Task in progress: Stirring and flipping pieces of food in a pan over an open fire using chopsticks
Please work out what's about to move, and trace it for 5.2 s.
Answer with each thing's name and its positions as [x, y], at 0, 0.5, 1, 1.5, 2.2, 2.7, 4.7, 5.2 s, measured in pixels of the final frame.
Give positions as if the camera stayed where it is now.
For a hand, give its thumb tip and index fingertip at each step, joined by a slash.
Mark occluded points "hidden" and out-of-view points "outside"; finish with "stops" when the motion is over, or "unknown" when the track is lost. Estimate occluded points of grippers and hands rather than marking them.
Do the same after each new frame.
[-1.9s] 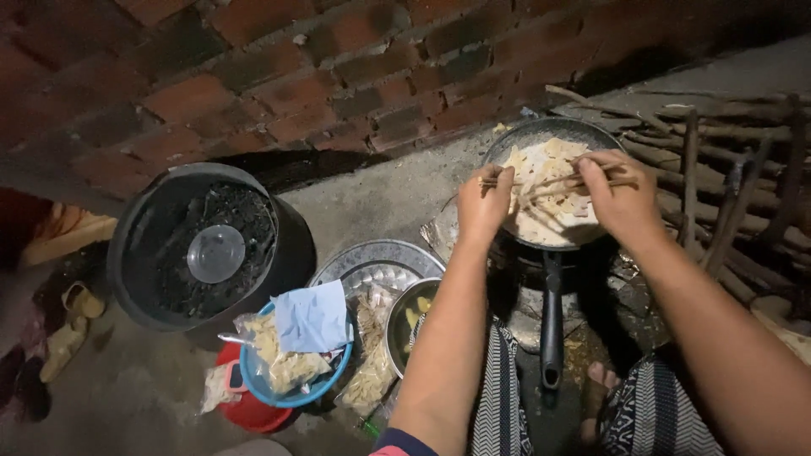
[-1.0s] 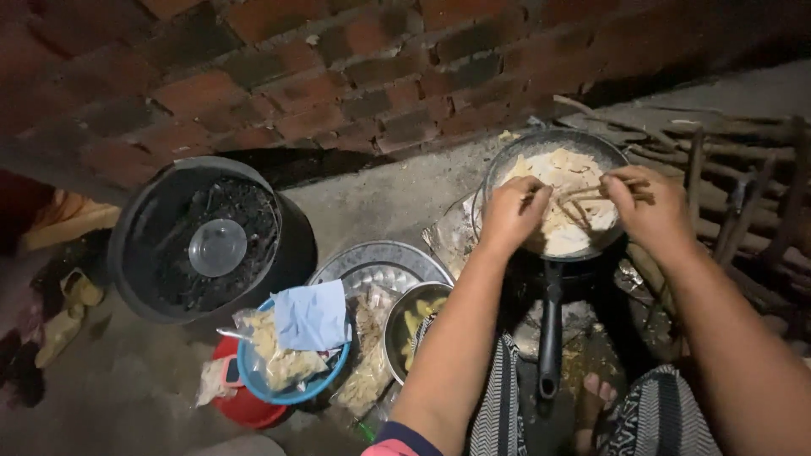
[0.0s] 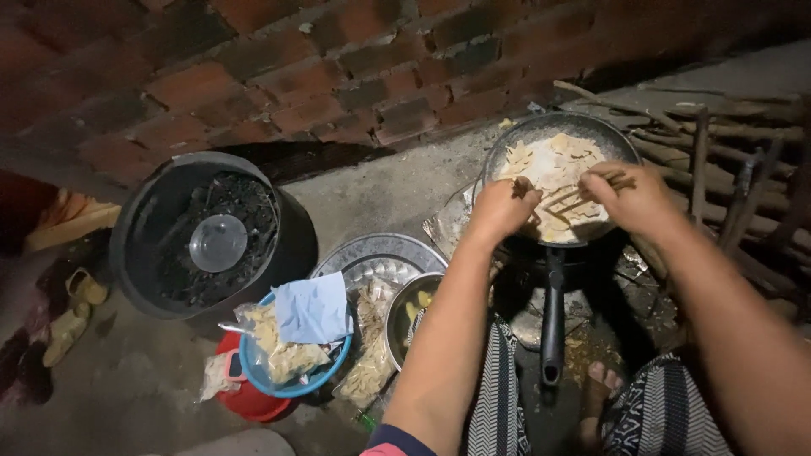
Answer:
pair of wooden chopsticks: [522, 193] [529, 191] [520, 188] [509, 175] [500, 171] [518, 182] hidden hidden
pair of wooden chopsticks: [589, 191] [588, 183] [606, 171] [602, 162] [640, 149] [610, 180] hidden hidden
left hand: [538, 192]/[536, 207] [542, 186]/[540, 191] [527, 180]/[522, 187] [519, 162]/[516, 165] [518, 159]/[519, 161] [530, 174]/[527, 180] unknown
right hand: [583, 178]/[578, 184] [582, 173]/[579, 170] [601, 169]/[601, 163] [593, 152]/[587, 149] [632, 136]/[629, 143] [601, 168]/[603, 163] unknown

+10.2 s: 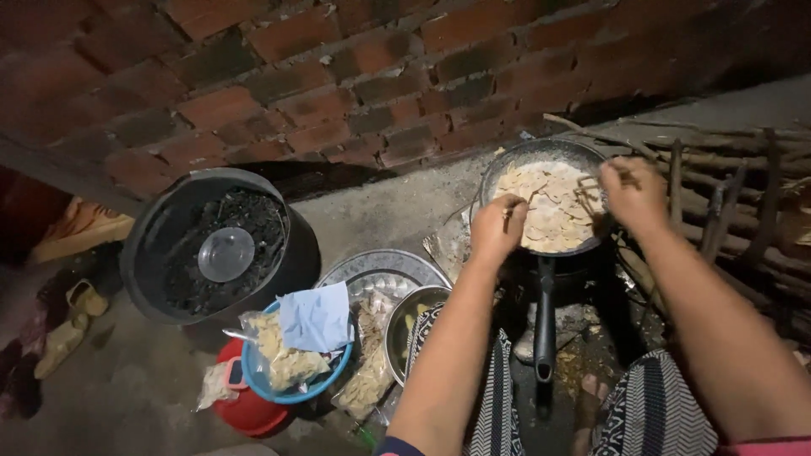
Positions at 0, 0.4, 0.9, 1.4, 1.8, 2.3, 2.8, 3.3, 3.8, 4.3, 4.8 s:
pair of wooden chopsticks: [517, 208] [526, 196] [515, 193] [513, 197] [518, 195] [516, 195] [518, 195] [518, 198] [516, 190] [517, 190] [508, 190]
pair of wooden chopsticks: [604, 181] [584, 184] [593, 166] [586, 174] [588, 171] [596, 173] [586, 180] [569, 198] [573, 197] [576, 196] [607, 175]
left hand: [525, 203]/[525, 201] [535, 191]/[535, 191] [527, 181]/[530, 185] [525, 182]/[526, 184] [534, 186]/[539, 190] [520, 187]/[519, 196] [525, 192]/[521, 210] [522, 196]/[516, 205] [527, 196]/[529, 210] [524, 190]/[525, 206] [516, 190]/[514, 205]
right hand: [606, 164]/[603, 165] [577, 173]/[577, 171] [599, 154]/[592, 158] [590, 163]/[586, 163] [585, 171]/[581, 166] [602, 158]/[600, 161] [587, 168]/[585, 171] [566, 183]/[563, 186] [569, 181]/[568, 183] [569, 182]/[566, 183] [609, 158]/[608, 161]

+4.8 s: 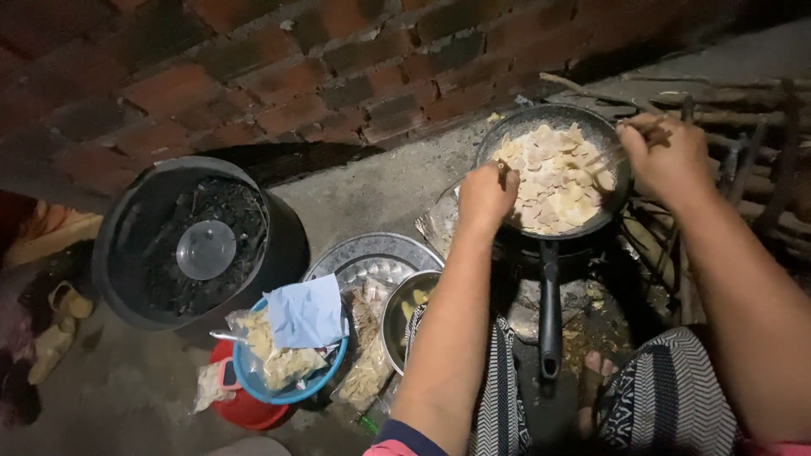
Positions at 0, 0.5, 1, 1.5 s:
pair of wooden chopsticks: [616, 152] [606, 160] [597, 145] [566, 156]
left hand: [513, 173]/[510, 190] [505, 175]/[505, 184] [506, 158]/[504, 152] [514, 153]/[513, 149]
right hand: [619, 133]/[617, 136] [597, 151]/[594, 154] [588, 138]/[582, 132] [553, 146]/[550, 140]

